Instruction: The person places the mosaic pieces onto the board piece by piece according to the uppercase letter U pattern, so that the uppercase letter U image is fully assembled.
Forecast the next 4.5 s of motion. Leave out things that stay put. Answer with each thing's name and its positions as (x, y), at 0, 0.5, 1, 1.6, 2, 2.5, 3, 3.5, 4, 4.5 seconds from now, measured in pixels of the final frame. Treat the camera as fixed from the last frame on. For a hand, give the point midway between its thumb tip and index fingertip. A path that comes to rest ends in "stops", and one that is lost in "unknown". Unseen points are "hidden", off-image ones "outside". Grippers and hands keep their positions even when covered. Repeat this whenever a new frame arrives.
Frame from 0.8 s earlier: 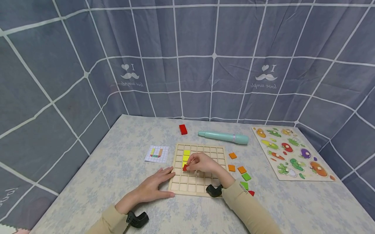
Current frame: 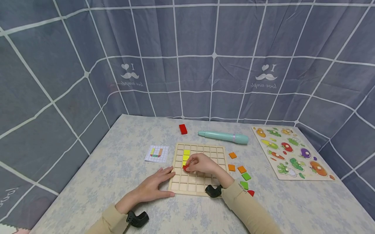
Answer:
right hand: (184, 168) (184, 170) (185, 170) (208, 156) (228, 155) (240, 168) (243, 175) stops

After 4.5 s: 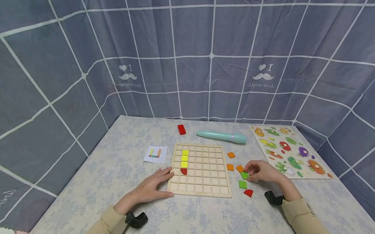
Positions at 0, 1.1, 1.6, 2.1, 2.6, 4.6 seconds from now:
green square tile: (245, 175) (244, 174) (235, 167) (218, 161) (201, 161) (191, 171)
right hand: (244, 176) (243, 174) (235, 168) (218, 162) (201, 162) (190, 173)

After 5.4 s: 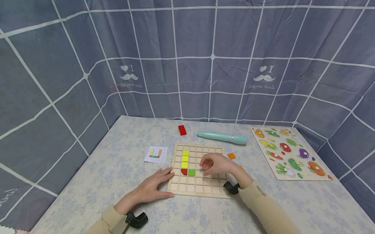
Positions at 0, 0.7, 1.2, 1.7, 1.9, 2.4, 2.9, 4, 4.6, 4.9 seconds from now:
green square tile: (243, 186) (243, 186) (243, 186) (243, 186) (243, 186) (242, 185) (242, 183) (241, 180) (236, 174) (230, 170)
right hand: (200, 172) (231, 170) (239, 176) (239, 179) (240, 180) (239, 182) (239, 182) (238, 181) (233, 174) (227, 171)

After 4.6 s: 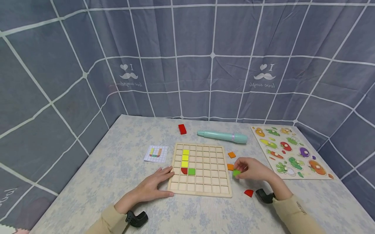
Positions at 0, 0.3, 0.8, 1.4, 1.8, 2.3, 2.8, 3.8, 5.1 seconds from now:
green square tile: (236, 173) (230, 169) (215, 164) (201, 167) (199, 170) stops
right hand: (234, 174) (227, 170) (212, 166) (198, 168) (196, 171) (196, 172) (196, 173) (200, 168) (243, 176)

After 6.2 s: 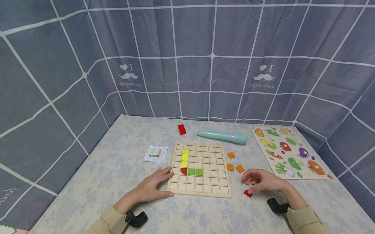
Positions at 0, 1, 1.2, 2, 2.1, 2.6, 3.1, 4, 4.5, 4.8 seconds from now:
red quarter-circle tile: (248, 193) (247, 192) (246, 190) (246, 186) (245, 186) (239, 180) (223, 170) (210, 167) (208, 171) (208, 174)
right hand: (244, 186) (243, 190) (243, 189) (242, 186) (242, 187) (238, 182) (222, 172) (208, 169) (206, 172) (207, 175)

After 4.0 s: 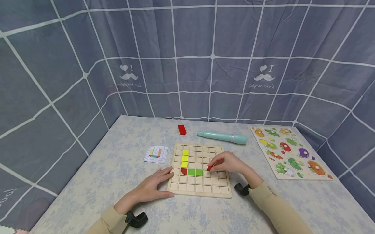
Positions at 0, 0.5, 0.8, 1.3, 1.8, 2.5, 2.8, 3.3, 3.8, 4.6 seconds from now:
right hand: (208, 170) (206, 172) (207, 175) (206, 176) (204, 174) (205, 173) (209, 168) (223, 160) (230, 163) (233, 167)

